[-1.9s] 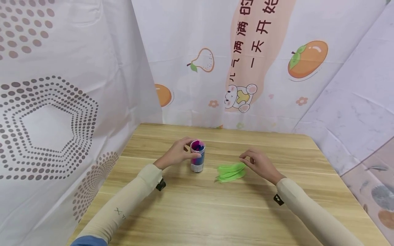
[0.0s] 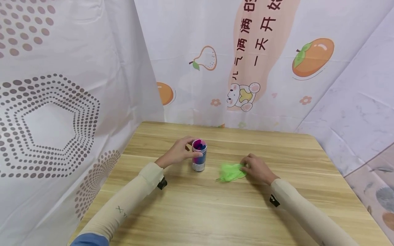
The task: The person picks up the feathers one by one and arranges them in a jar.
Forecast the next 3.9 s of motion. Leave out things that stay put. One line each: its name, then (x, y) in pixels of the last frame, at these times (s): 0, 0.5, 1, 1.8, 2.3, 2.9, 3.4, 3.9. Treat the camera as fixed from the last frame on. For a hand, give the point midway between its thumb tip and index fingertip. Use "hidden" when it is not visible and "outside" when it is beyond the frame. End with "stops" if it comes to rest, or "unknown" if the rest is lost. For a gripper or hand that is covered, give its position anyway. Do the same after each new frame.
green feather: (231, 167) (232, 165) (234, 162) (235, 158) (234, 155) (234, 153) (235, 151) (233, 148)
right hand: (240, 169) (242, 167) (243, 163) (246, 157) (246, 155) (247, 152) (247, 150) (246, 147)

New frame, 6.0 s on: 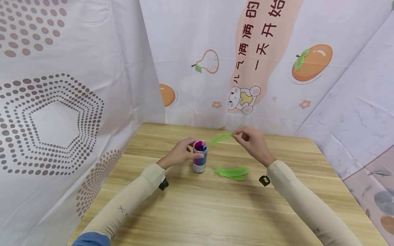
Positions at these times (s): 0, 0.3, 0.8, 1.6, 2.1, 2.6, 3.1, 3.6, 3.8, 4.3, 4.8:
green feather: (220, 139) (217, 140) (212, 142) (204, 146) (200, 150) stops
right hand: (232, 137) (230, 136) (224, 138) (211, 142) (204, 147) (200, 149) (199, 149) (208, 147) (214, 148) (226, 155) (235, 162)

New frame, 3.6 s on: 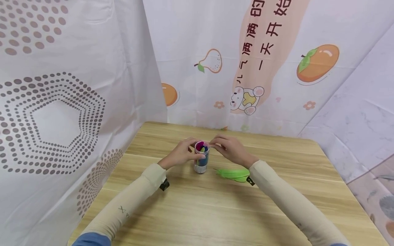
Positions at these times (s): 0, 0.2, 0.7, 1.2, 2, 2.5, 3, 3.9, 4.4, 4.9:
right hand: (210, 147) (216, 148) (228, 156) (237, 164) (243, 172) (243, 175) (246, 176) (248, 172) (249, 167) (249, 164)

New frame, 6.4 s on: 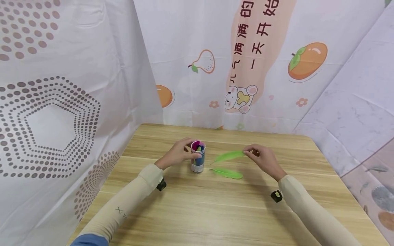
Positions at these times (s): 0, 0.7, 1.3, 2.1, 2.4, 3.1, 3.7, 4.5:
green feather: (228, 156) (230, 148) (226, 143) (221, 137) (218, 137) (208, 142) (199, 149) (197, 153)
right hand: (244, 154) (246, 146) (242, 141) (237, 134) (235, 133) (219, 137) (205, 145) (199, 149)

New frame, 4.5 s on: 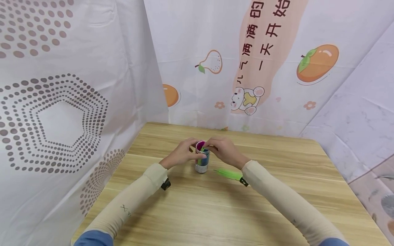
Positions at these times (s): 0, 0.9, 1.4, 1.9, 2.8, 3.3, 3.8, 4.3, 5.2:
right hand: (204, 149) (209, 146) (219, 151) (229, 159) (240, 171) (243, 176) (244, 179) (245, 181) (248, 173)

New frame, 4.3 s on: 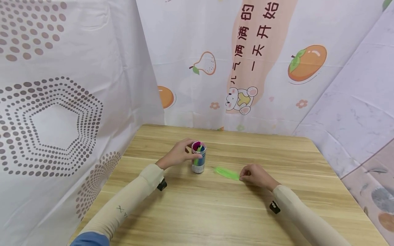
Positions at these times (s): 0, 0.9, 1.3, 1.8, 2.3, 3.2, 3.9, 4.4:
green feather: (227, 174) (230, 171) (229, 167) (231, 160) (230, 158) (229, 150) (226, 146) (225, 141)
right hand: (240, 180) (244, 171) (244, 165) (245, 159) (244, 156) (242, 149) (241, 144) (241, 139)

